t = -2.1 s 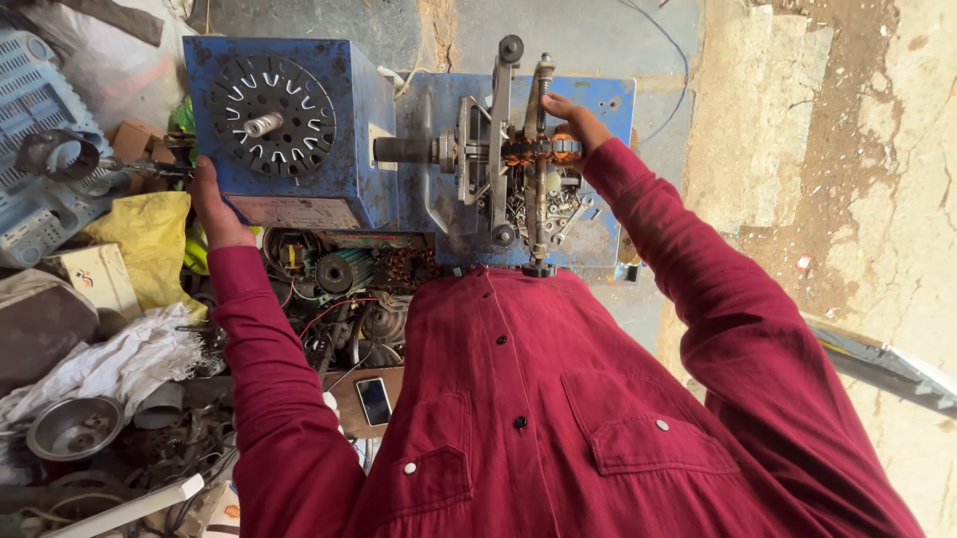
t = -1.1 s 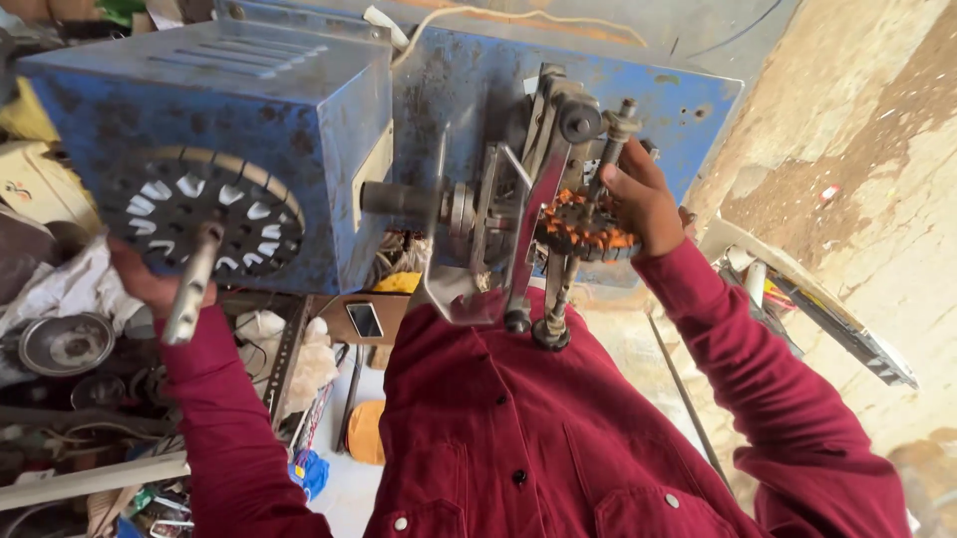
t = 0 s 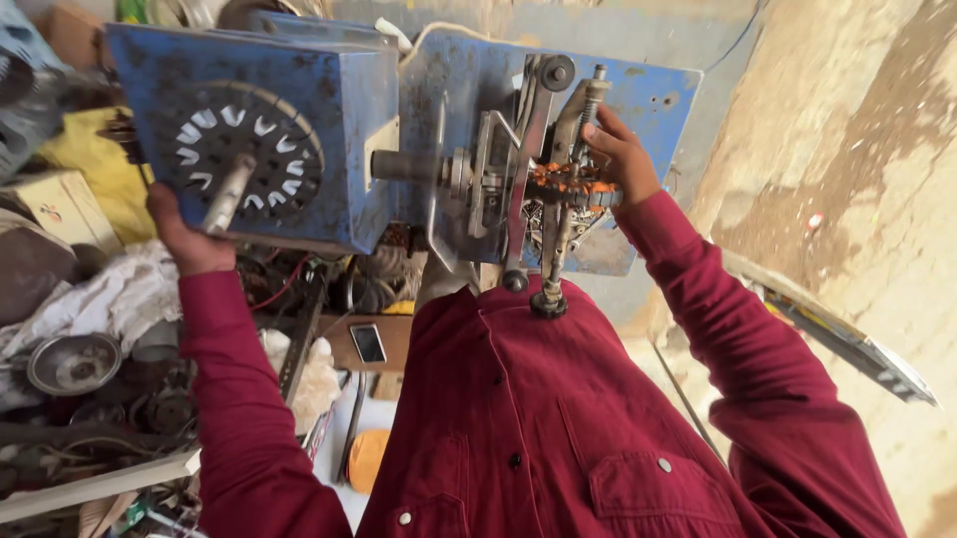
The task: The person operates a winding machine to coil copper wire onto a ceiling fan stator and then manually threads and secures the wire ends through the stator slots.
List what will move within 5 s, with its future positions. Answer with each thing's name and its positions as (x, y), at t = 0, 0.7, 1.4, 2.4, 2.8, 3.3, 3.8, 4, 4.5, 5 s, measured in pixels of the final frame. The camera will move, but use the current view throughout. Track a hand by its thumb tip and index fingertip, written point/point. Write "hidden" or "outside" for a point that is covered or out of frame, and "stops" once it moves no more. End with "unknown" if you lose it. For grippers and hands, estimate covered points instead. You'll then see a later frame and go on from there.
ceiling fan stator with copper coils: (574, 187) (575, 173) (574, 165) (568, 168) (573, 150) (567, 153) (568, 157) (569, 157) stops
left hand: (152, 192)/(171, 155) (151, 200)/(155, 171) (145, 207)/(161, 210) (155, 185)/(152, 162) (141, 201)/(155, 181) (136, 190)/(148, 175) (146, 188)/(157, 172) (142, 198)/(158, 188) (140, 200)/(158, 201) (140, 207)/(160, 200)
right hand: (589, 130)/(588, 105) (592, 130)/(592, 100) (589, 119)/(584, 103) (579, 119)/(582, 94) (582, 102)/(584, 93) (578, 102)/(577, 94) (576, 109)/(580, 96) (576, 110)/(585, 97) (580, 103)/(590, 92) (583, 101)/(579, 96)

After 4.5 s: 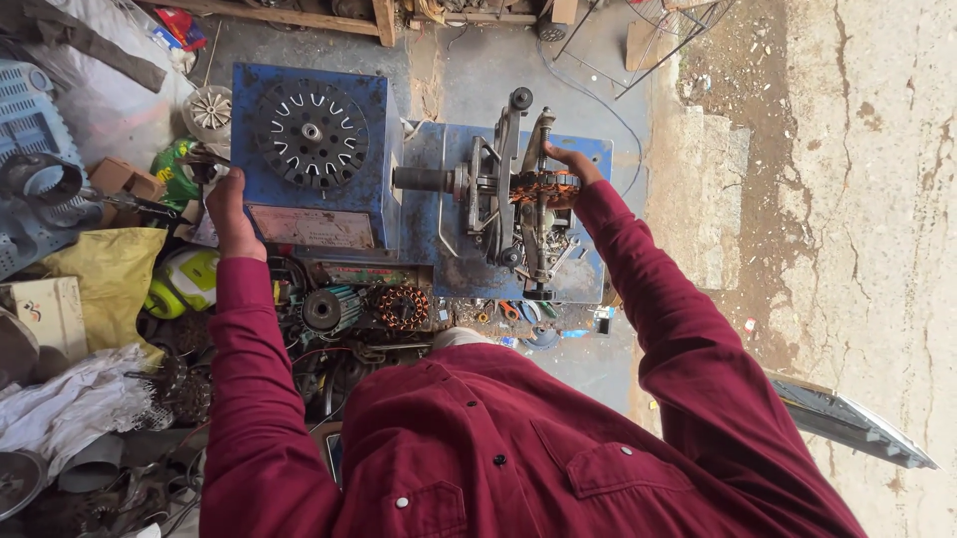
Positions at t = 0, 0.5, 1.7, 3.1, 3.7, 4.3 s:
left hand: (237, 173)/(244, 184) (241, 172)/(249, 179) (236, 177)/(233, 167) (237, 183)/(230, 176) stops

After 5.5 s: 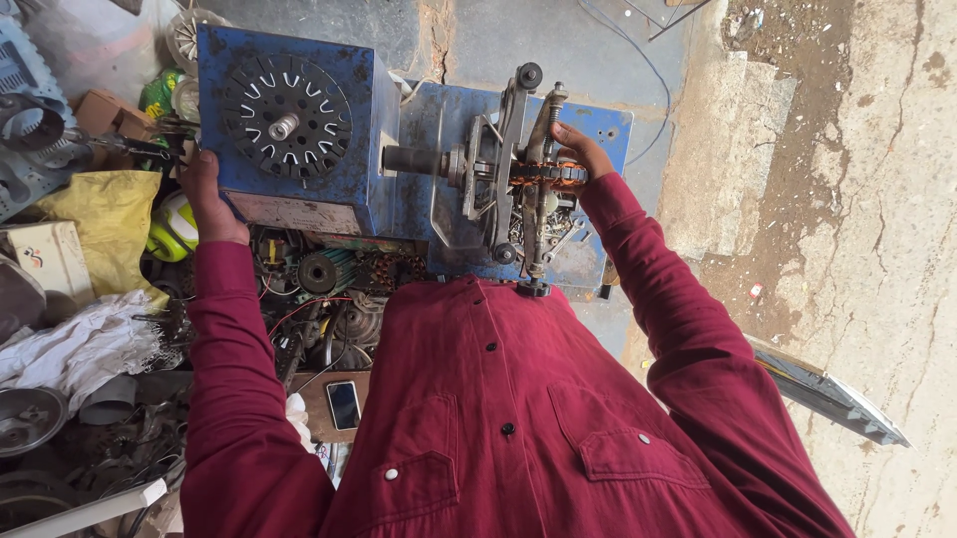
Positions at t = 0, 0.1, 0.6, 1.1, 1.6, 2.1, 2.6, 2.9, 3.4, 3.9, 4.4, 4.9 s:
ceiling fan stator with copper coils: (549, 175) (548, 174) (548, 175) (547, 174) (548, 169) (567, 177) (561, 146) (566, 166) (555, 169) (551, 168) (556, 178) (561, 170)
left hand: (207, 158)/(200, 146) (207, 159)/(202, 145) (205, 158)/(218, 138) (203, 156)/(211, 140) (203, 159)/(202, 143) (545, 180)/(544, 168) (526, 196)/(534, 160) (534, 201)/(534, 170) (531, 165)/(520, 165) (548, 139)/(544, 125) (538, 99)/(536, 108) (540, 96)/(534, 105)
right hand: (559, 125)/(552, 123) (559, 126)/(554, 123) (559, 125)/(551, 122) (558, 124)/(555, 122) (569, 139)/(598, 117) (547, 186)/(576, 157) (571, 162)/(588, 140) (584, 180)/(600, 162) (541, 199)/(552, 174) (476, 239)/(480, 207) (600, 170)/(587, 165) (561, 180)/(579, 169)

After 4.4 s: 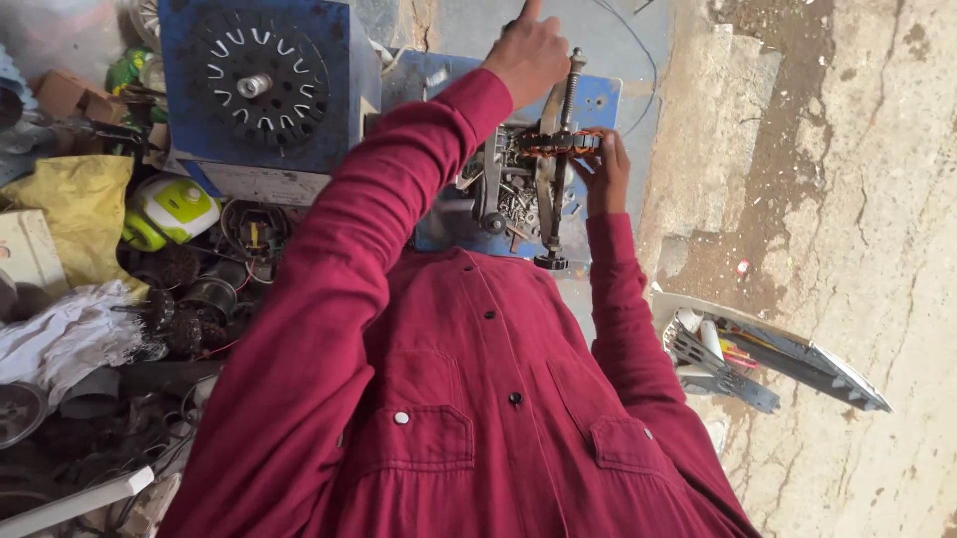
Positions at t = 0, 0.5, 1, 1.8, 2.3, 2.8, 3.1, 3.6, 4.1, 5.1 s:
ceiling fan stator with copper coils: (562, 143) (563, 138) (540, 142) (535, 137) (537, 141) (544, 142) stops
left hand: (542, 57)/(539, 68) (544, 54)/(538, 64) (544, 53)/(541, 60) (622, 188)/(644, 157) (74, 140)/(75, 115) (110, 148)/(108, 152) (157, 200)/(100, 221) (414, 173)/(411, 158) (418, 190)/(428, 189) (403, 217)/(418, 218)
right hand: (609, 133)/(593, 129) (562, 150)/(581, 138) (553, 138)/(544, 131) (542, 131)/(540, 125) (540, 134)/(535, 128) (605, 85)/(583, 101) (579, 83)/(566, 97) (565, 108)/(593, 87) (513, 143)/(545, 115) (552, 102)/(549, 97)

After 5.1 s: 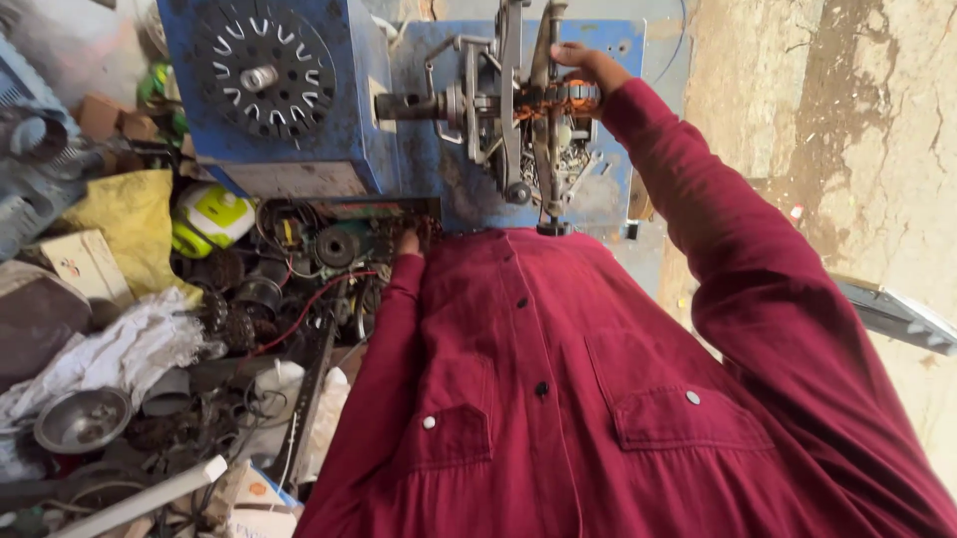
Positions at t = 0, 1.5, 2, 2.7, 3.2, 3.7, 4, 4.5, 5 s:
ceiling fan stator with copper coils: (556, 99) (541, 99) (537, 100) (548, 105) stops
left hand: (417, 201)/(432, 201) (158, 127)/(174, 106) (155, 126)/(170, 107) (161, 129)/(173, 108) (164, 141)/(162, 109) (154, 148)/(147, 118) (154, 145)/(151, 113) (151, 127)/(156, 106) (156, 129)/(162, 113)
right hand: (558, 57)/(556, 53) (537, 53)/(543, 44) (535, 52)/(545, 43) (546, 55)/(545, 44) (550, 66)/(544, 60) (551, 68)/(545, 65) (549, 65)/(544, 63) (543, 55)/(551, 47) (541, 57)/(545, 49)

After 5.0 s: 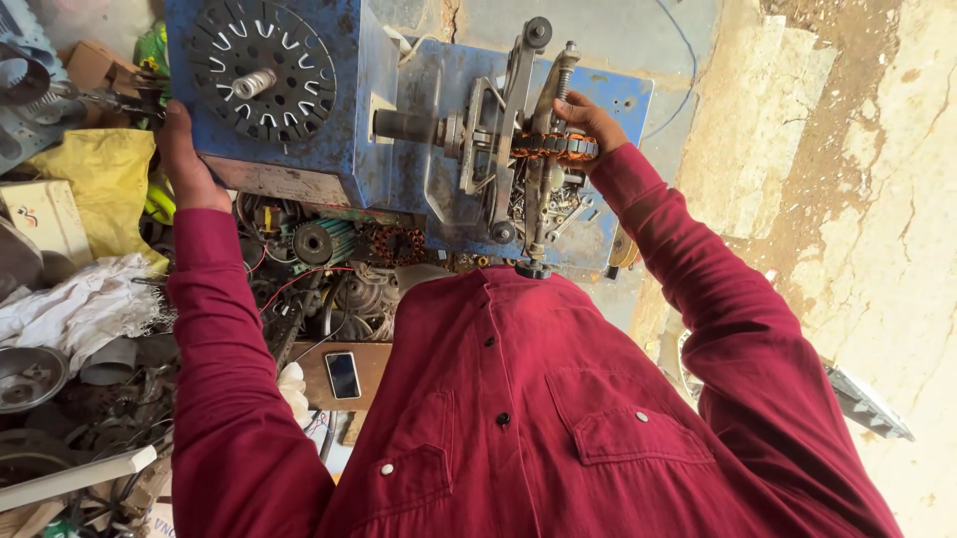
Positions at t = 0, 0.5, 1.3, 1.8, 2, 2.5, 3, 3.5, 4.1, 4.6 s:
left hand: (171, 110)/(180, 93) (164, 111)/(180, 90) (161, 114)/(183, 104) (162, 115)/(185, 122) (162, 119)/(181, 102) (160, 114)/(170, 99) (158, 116)/(176, 93) (159, 115)/(176, 95) (161, 116)/(172, 96) (164, 118)/(183, 98)

